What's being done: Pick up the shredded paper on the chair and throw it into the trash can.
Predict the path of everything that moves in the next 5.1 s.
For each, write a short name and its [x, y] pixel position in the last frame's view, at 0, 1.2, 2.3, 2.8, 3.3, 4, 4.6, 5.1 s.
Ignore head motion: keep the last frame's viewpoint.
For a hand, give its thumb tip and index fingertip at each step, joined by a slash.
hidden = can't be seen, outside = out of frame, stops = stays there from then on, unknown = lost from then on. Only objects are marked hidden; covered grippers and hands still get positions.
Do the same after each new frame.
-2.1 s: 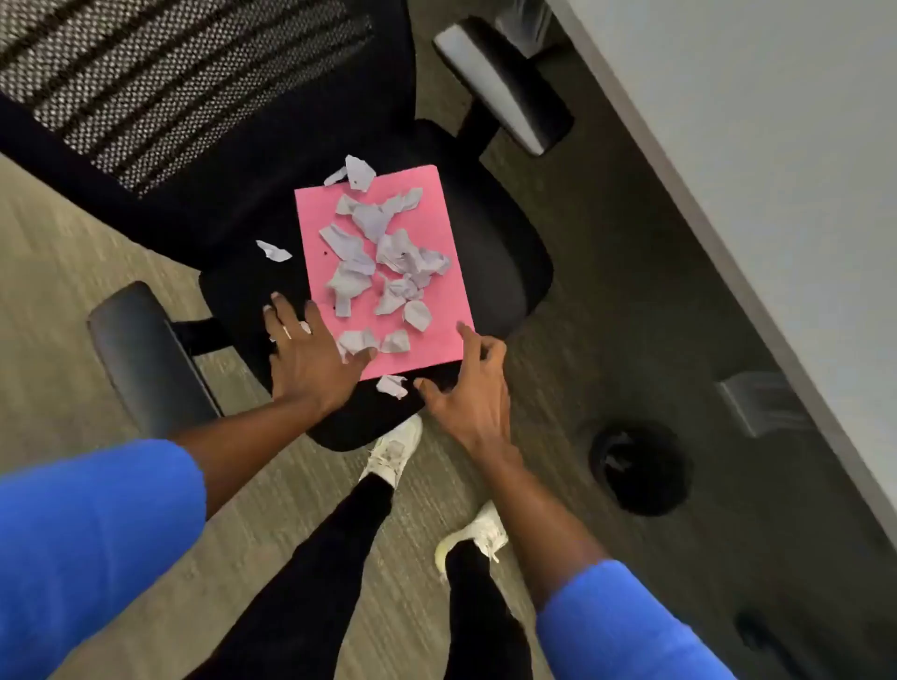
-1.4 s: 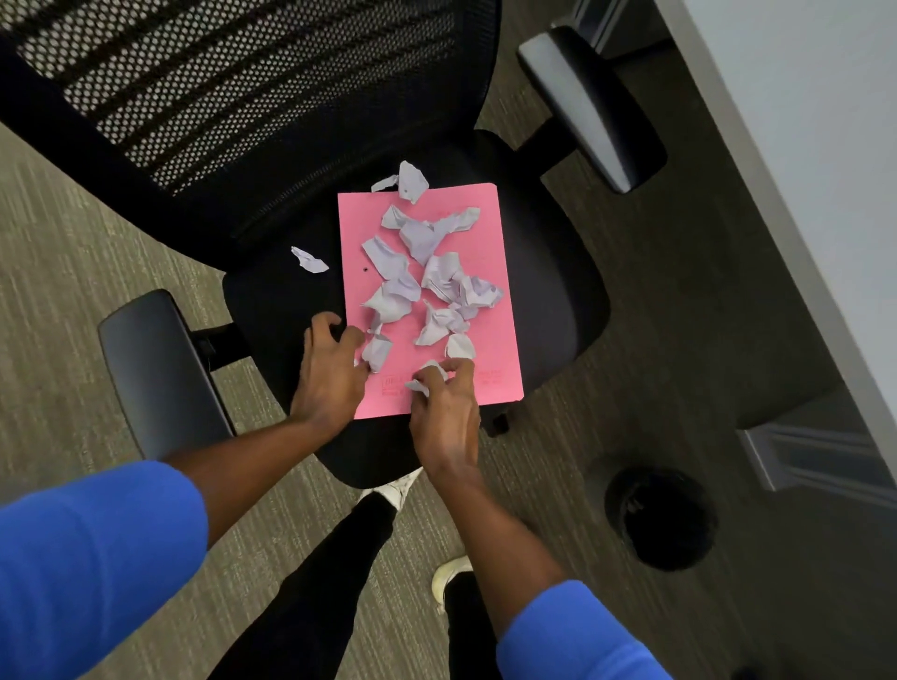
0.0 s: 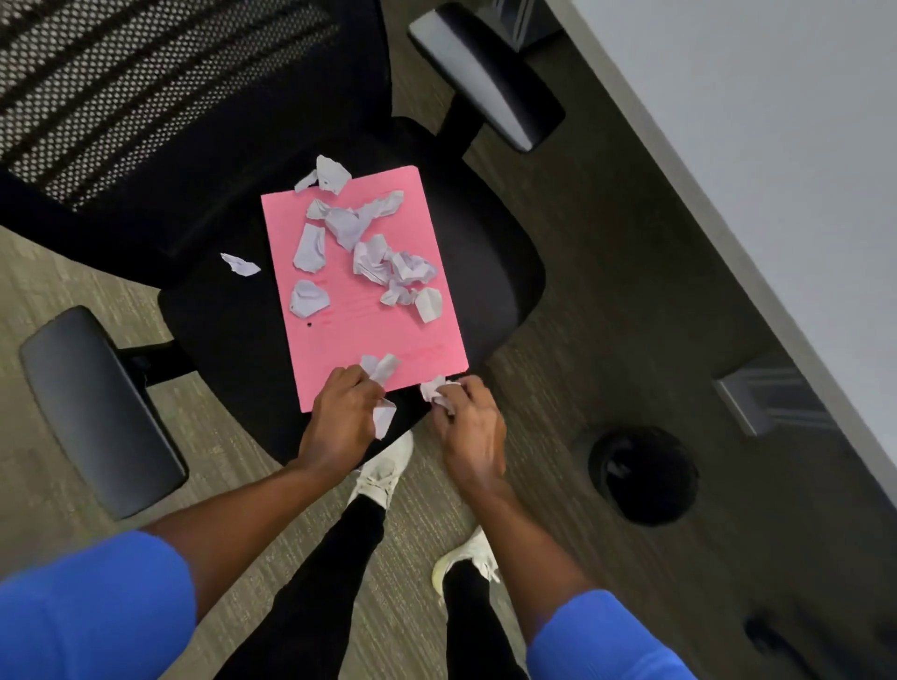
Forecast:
bunch of white paper scraps: [378, 390] [662, 486] hidden hidden hidden hidden hidden hidden
bunch of white paper scraps: [439, 391] [693, 502] hidden hidden hidden hidden hidden hidden
bunch of white paper scraps: [310, 269] [310, 269] [310, 269] [310, 269] [310, 269] [323, 261] [354, 298] [430, 326]
bunch of crumpled white paper scraps: [392, 268] [392, 268] [392, 268] [392, 268] [392, 268] [366, 272] [407, 308] [497, 373]
small white paper scrap: [429, 303] [429, 303] [429, 303] [429, 303] [429, 303] [454, 308] [471, 312] [474, 356]
left hand: [360, 411]/[375, 404] [663, 490]/[649, 478] [620, 466]/[619, 467] [520, 388]/[521, 390] [367, 287]/[300, 233] [342, 295]/[327, 265] [339, 320]/[346, 319] [415, 350]/[420, 345]
right hand: [442, 408]/[441, 394] [687, 502]/[694, 504] [653, 477]/[655, 468] [560, 375]/[565, 351] [411, 320]/[435, 254] [377, 290]/[360, 250] [410, 321]/[409, 311] [494, 399]/[498, 380]

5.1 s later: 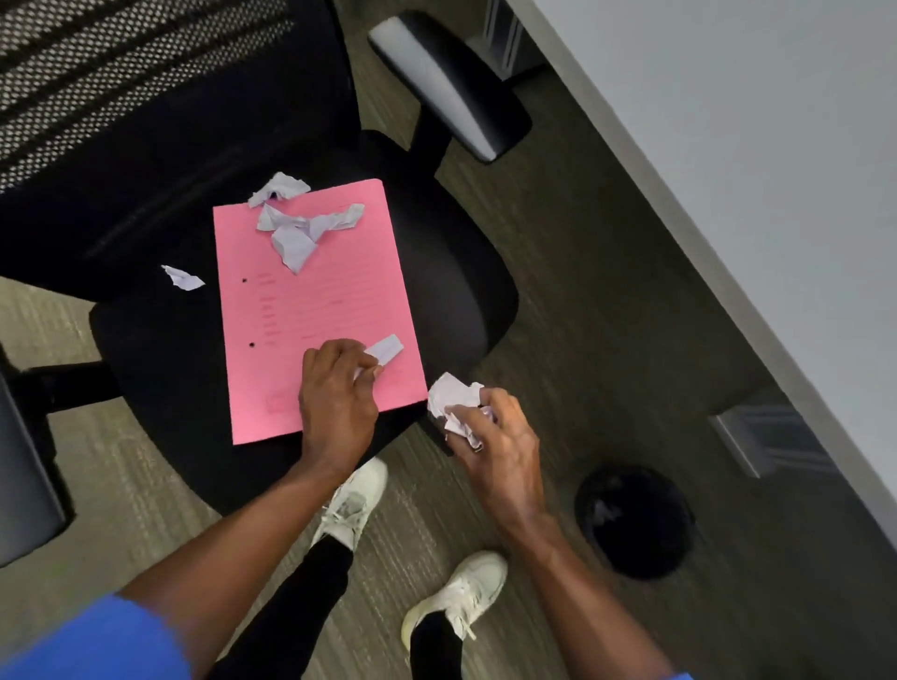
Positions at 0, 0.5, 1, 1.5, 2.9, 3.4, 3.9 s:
bunch of white paper scraps: [381, 351] [531, 460] [641, 533] [652, 529] hidden hidden hidden
bunch of crumpled white paper scraps: [457, 405] [568, 532] [656, 550] [672, 539] hidden hidden hidden
small white paper scrap: [440, 384] [436, 421] [433, 451] stops
bunch of twisted white paper scraps: [292, 224] [292, 224] [292, 224] [292, 224] [292, 224] [292, 224] [278, 212]
left hand: [363, 377]/[369, 372] [509, 464]/[517, 469] [624, 526]/[624, 529] [646, 524]/[632, 512] [490, 420]/[495, 423] [261, 269]/[248, 274] [222, 284]/[190, 256]
right hand: [450, 434]/[454, 413] [554, 560]/[562, 538] [654, 569]/[661, 562] [669, 544]/[675, 543] [549, 414]/[557, 388] [334, 263]/[350, 219] [257, 259]/[239, 164]

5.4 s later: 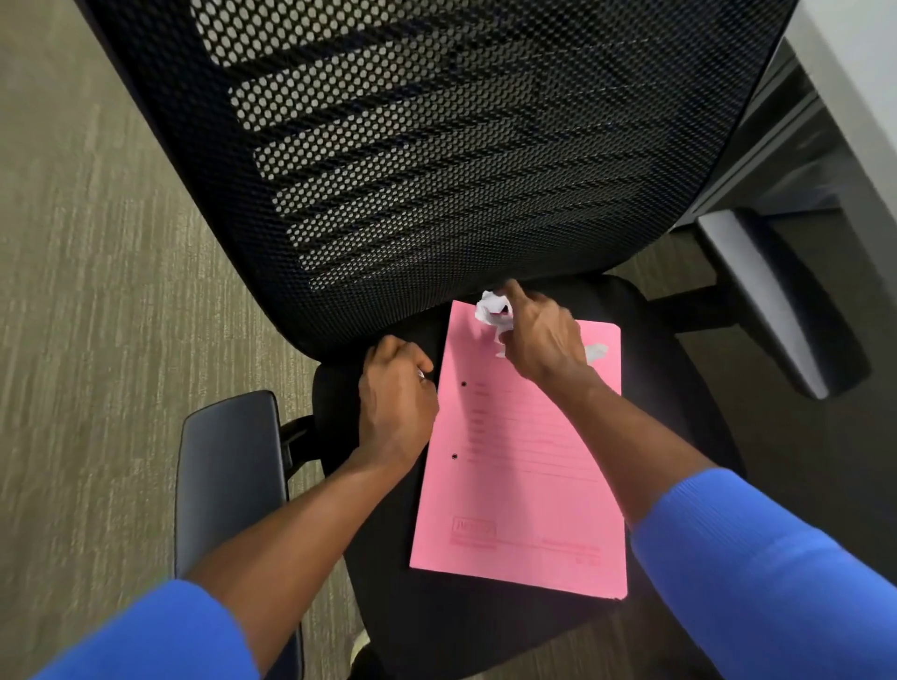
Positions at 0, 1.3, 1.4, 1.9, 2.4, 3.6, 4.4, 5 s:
bunch of thin white paper scraps: [422, 376] [586, 366] [589, 366] [678, 463] outside hidden hidden hidden
bunch of twisted white paper scraps: [495, 313] [621, 501] [621, 505] [681, 568] outside hidden hidden hidden
left hand: [413, 383]/[426, 371] [590, 390]/[587, 346] [589, 388]/[587, 355] [668, 477]/[675, 468] outside outside outside [692, 612]/[694, 573]
right hand: [508, 334]/[505, 294] [632, 523]/[642, 521] [637, 528]/[644, 526] [723, 598]/[726, 596] outside outside outside [551, 637]/[549, 636]

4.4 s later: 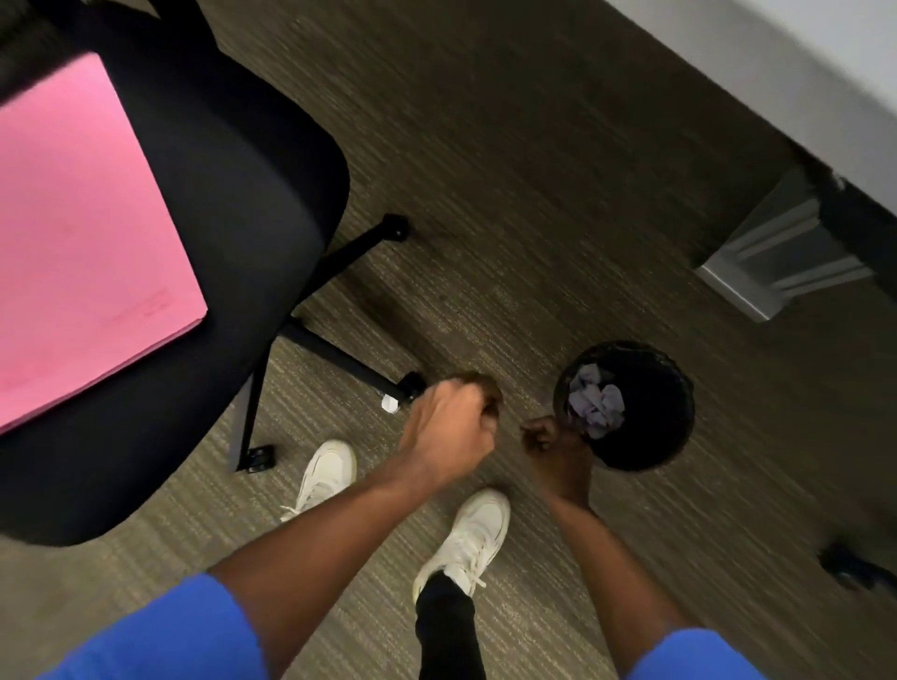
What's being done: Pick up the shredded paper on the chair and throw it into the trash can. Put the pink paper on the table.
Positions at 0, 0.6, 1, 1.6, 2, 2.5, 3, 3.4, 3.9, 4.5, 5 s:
pink paper folder: [59, 238] [59, 238] [59, 238] [59, 238] [59, 238] [59, 238] [59, 238] [59, 238] [59, 238] [59, 238] [71, 272]
small white paper scrap: [390, 402] [390, 402] [394, 408] [401, 418] [450, 416] [599, 415] hidden hidden hidden hidden hidden
left hand: [482, 409]/[484, 406] [324, 283]/[308, 247] [327, 302]/[310, 241] [328, 304]/[306, 240] [337, 330]/[309, 252] [446, 417]/[437, 398] [457, 434]/[449, 421] [415, 414]/[410, 401] [166, 328]/[175, 338] outside outside
right hand: [528, 440]/[522, 436] [401, 418]/[404, 419] unknown

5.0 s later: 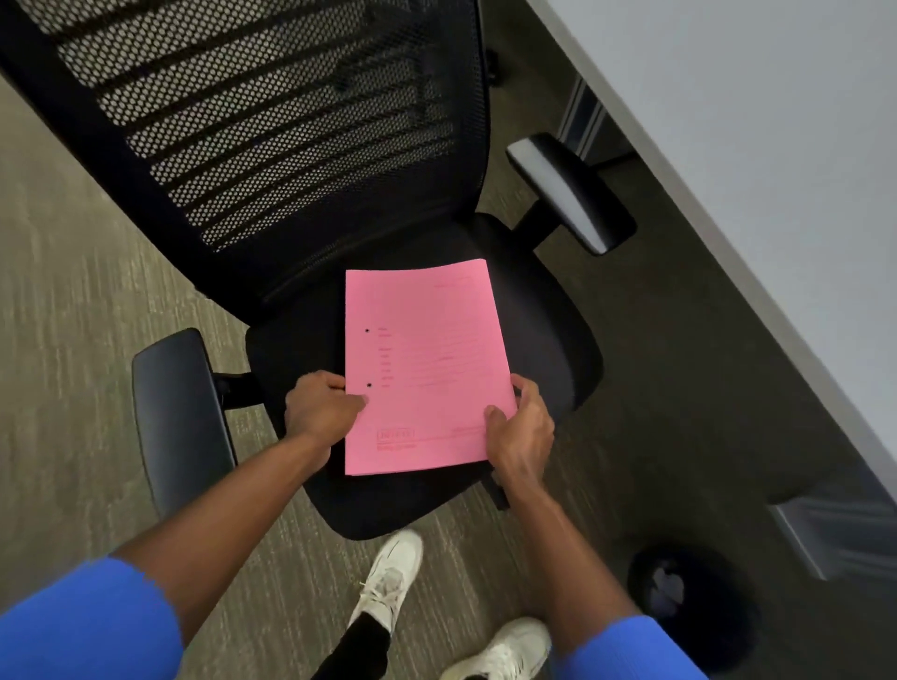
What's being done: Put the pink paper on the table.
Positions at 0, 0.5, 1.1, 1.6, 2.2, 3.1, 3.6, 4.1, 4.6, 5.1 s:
pink paper folder: [425, 365] [497, 412] [787, 443] outside outside outside outside outside outside outside
left hand: [361, 397]/[348, 388] [421, 442]/[407, 443] [704, 484]/[659, 458] [804, 319]/[764, 285] [872, 158]/[876, 107] outside outside outside outside outside
right hand: [493, 409]/[515, 380] [607, 489]/[633, 442] outside outside outside outside outside outside outside outside

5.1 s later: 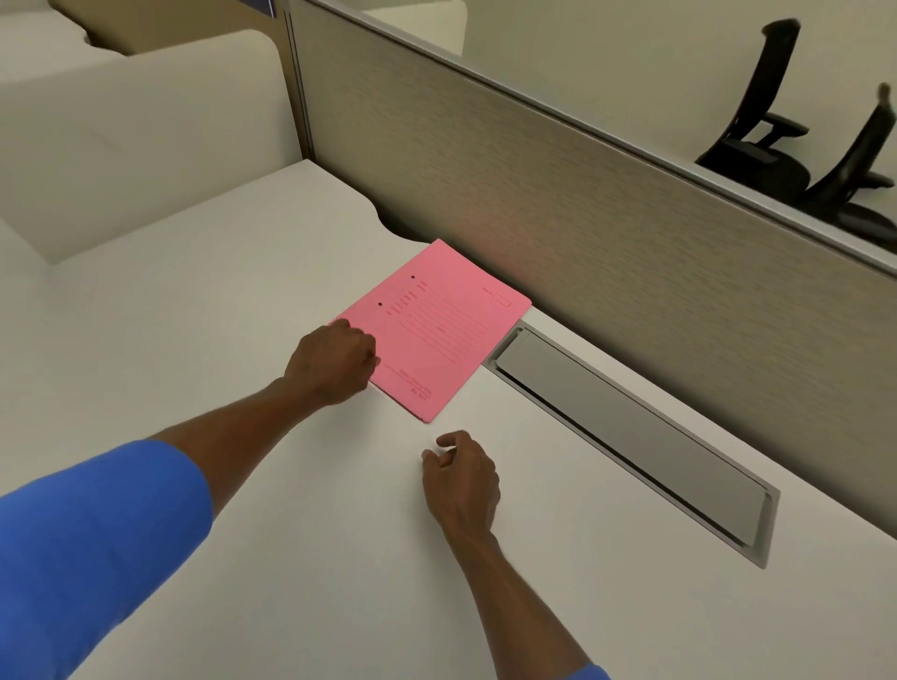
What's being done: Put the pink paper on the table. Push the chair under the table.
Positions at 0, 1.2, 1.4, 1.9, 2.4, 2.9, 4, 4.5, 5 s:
left hand: [374, 356]/[366, 356] outside outside unknown
right hand: [430, 452]/[441, 442] outside outside outside unknown

